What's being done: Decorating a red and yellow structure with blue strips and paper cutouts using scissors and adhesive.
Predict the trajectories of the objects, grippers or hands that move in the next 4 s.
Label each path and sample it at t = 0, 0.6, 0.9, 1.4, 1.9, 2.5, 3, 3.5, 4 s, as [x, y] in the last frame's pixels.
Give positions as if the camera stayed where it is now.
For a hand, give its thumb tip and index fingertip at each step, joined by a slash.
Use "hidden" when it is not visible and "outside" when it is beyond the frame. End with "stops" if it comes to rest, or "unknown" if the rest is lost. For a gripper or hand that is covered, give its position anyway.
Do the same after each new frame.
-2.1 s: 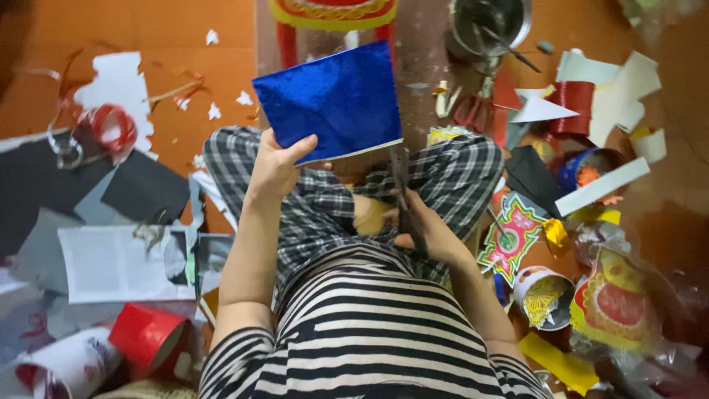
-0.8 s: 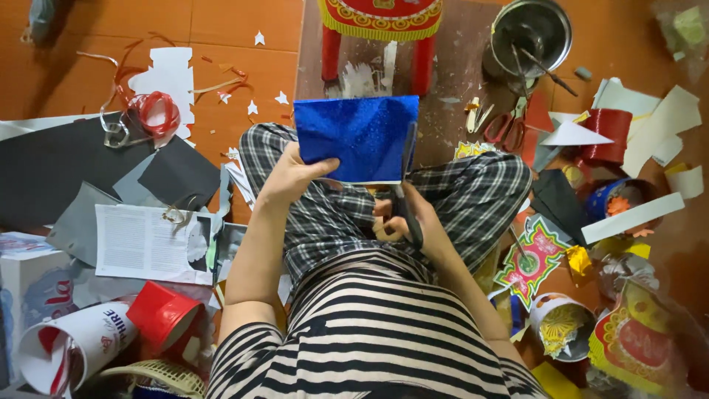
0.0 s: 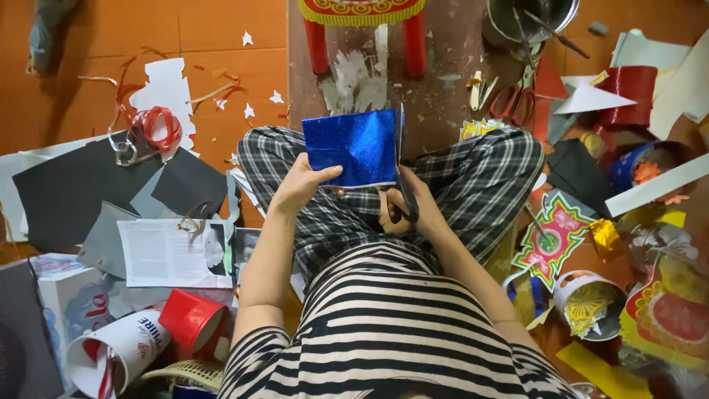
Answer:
shiny blue foil sheet: [351, 149] [356, 143] [502, 177] [582, 281] [574, 289] stops
black-handled scissors: [403, 177] [408, 161] [541, 221] [544, 258] hidden hidden hidden hidden hidden
blue zigzag-edged foil strip: hidden hidden [383, 121] [389, 121] [392, 128] [382, 167] [390, 148] [374, 157] [347, 161]
left hand: [345, 170]/[341, 165] [349, 162]/[348, 151] [396, 169]/[398, 155] [388, 134]/[382, 130] [390, 137]/[388, 134] [384, 177]/[377, 171] [344, 153]/[342, 144] [335, 129]/[328, 125] [343, 141]/[341, 138]
right hand: [387, 192]/[384, 168] [387, 177]/[400, 152] [564, 195]/[561, 181] [527, 281]/[543, 257] [444, 182]/[441, 171] [381, 166]/[387, 161] [423, 153]/[431, 133] [416, 186]/[406, 169] [390, 166]/[389, 136]

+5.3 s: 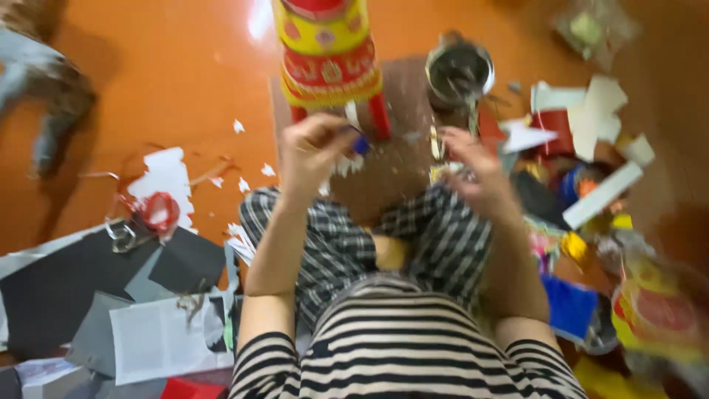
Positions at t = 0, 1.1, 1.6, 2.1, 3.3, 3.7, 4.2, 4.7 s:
blue zigzag-edged foil strip: [359, 144] outside [333, 0] outside outside outside outside hidden
left hand: [352, 137]/[351, 130] outside/[74, 5] outside outside outside outside outside [211, 216]/[207, 214]
right hand: [443, 176]/[439, 139] outside outside outside outside outside outside [424, 151]/[423, 146]

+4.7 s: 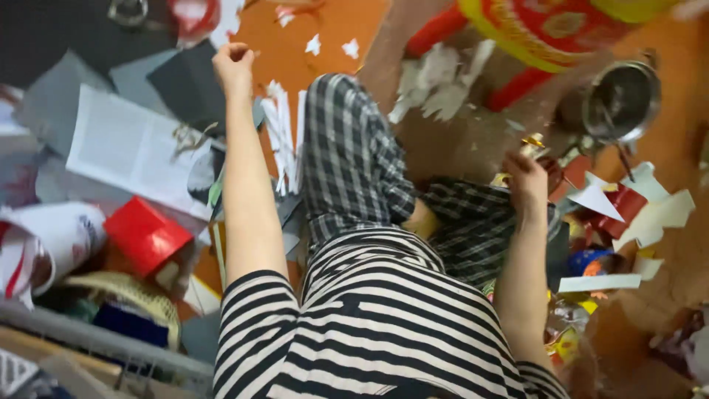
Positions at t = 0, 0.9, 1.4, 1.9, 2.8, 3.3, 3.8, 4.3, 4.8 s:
white paper fringe: hidden [302, 126] [302, 126] [301, 125] [372, 100] [404, 106] [493, 122] [523, 163] [567, 156]
white paper fringe: hidden [269, 142] [269, 142] [269, 142] [269, 142] [269, 142] [269, 142] [286, 118] [293, 127]
left hand: [250, 51]/[247, 45] [288, 83]/[283, 86] [268, 97]/[268, 91] [283, 98]/[272, 89] [367, 113]/[352, 49] [368, 141]/[361, 92] [273, 98]/[272, 96] [293, 88]/[285, 83] [272, 115]/[264, 106]
right hand: [507, 162]/[508, 154] [470, 165]/[466, 160] [455, 152]/[451, 146] [451, 159]/[447, 155] [383, 110]/[381, 100] [443, 69]/[444, 72] [571, 106]/[581, 101] [519, 171]/[524, 154] [569, 154]/[582, 144]

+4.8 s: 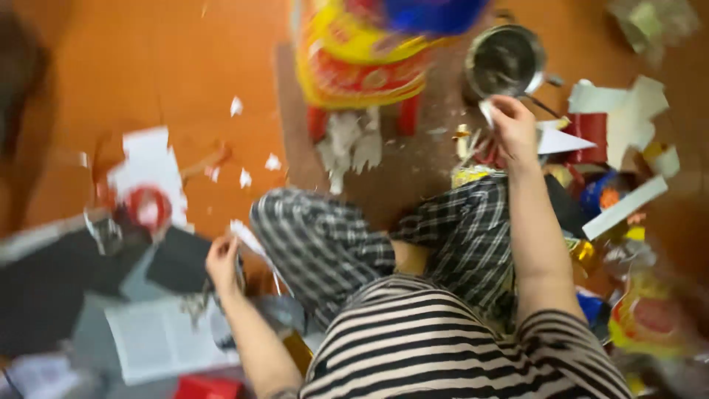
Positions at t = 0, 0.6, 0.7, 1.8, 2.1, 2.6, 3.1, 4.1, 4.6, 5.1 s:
white paper fringe: [487, 112] [454, 83] [454, 81] [425, 165] [410, 171] [399, 170] [440, 82] [419, 12] [429, 29] [428, 39]
white paper fringe: [248, 239] [220, 236] [238, 210] [391, 212] [385, 207] [372, 203] [306, 10] outside [353, 19] [352, 32]
left hand: [241, 232]/[231, 230] [201, 230]/[195, 228] [215, 214]/[206, 201] [400, 168]/[400, 148] [396, 173]/[396, 150] [389, 166]/[389, 143] [300, 4]/outside outside outside [345, 0]/outside
right hand: [486, 110]/[489, 96] [453, 82]/[452, 82] [454, 84]/[454, 83] [421, 175]/[413, 175] [424, 166]/[422, 172] [412, 158]/[408, 163] [471, 21]/[480, 38] outside outside outside

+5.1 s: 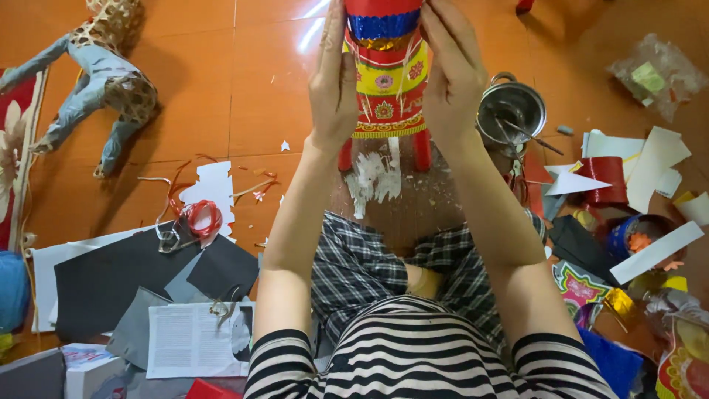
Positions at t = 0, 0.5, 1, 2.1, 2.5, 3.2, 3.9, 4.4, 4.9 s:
white paper fringe: [357, 72] [345, 74] [335, 75] stops
paper eye cutout: hidden hidden hidden [516, 245] [506, 246] [503, 240] [498, 231] [439, 171] [309, 91]
paper eye cutout: hidden hidden hidden hidden hidden hidden [498, 237] [454, 171] [418, 130]
left hand: [352, 53]/[342, 8] [344, 60]/[323, 21] [364, 190]/[369, 181] [443, 242]/[447, 234] [444, 242]/[448, 236] [437, 246]/[444, 240] [498, 240]/[508, 216] [439, 180]/[436, 169] [309, 95]/[304, 89]
right hand: [428, 40]/[420, 8] [454, 53]/[447, 61] [506, 210]/[507, 207] [516, 251]/[522, 246] [501, 250]/[509, 249] [504, 241]/[508, 248] [498, 239]/[499, 237] [441, 175]/[453, 172] [422, 127]/[428, 120]

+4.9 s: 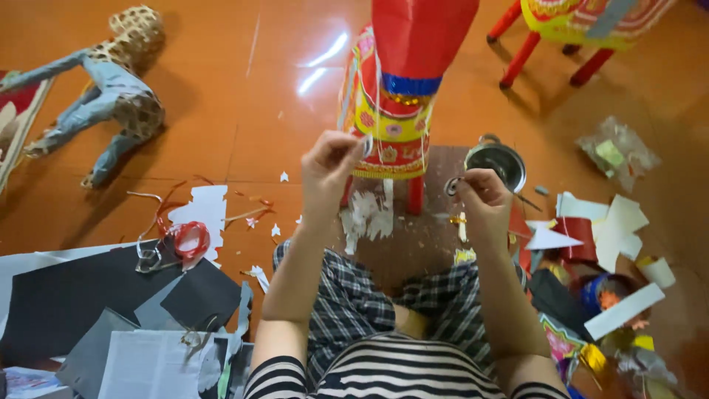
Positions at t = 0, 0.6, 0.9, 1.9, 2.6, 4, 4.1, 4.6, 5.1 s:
shiny blue foil sheet: outside outside outside outside outside outside [549, 356] [557, 356] [557, 356]
paper eye cutout: [366, 146] outside outside outside outside hidden hidden hidden hidden
paper eye cutout: [453, 186] [454, 32] outside outside outside hidden hidden hidden hidden
left hand: [365, 150]/[362, 145] outside outside outside [351, 6]/outside [464, 295]/[480, 292] stops
right hand: [456, 183]/[463, 178] [459, 35]/[462, 25] outside outside [464, 5]/outside [584, 370]/[581, 369] [564, 369]/[570, 370] outside outside

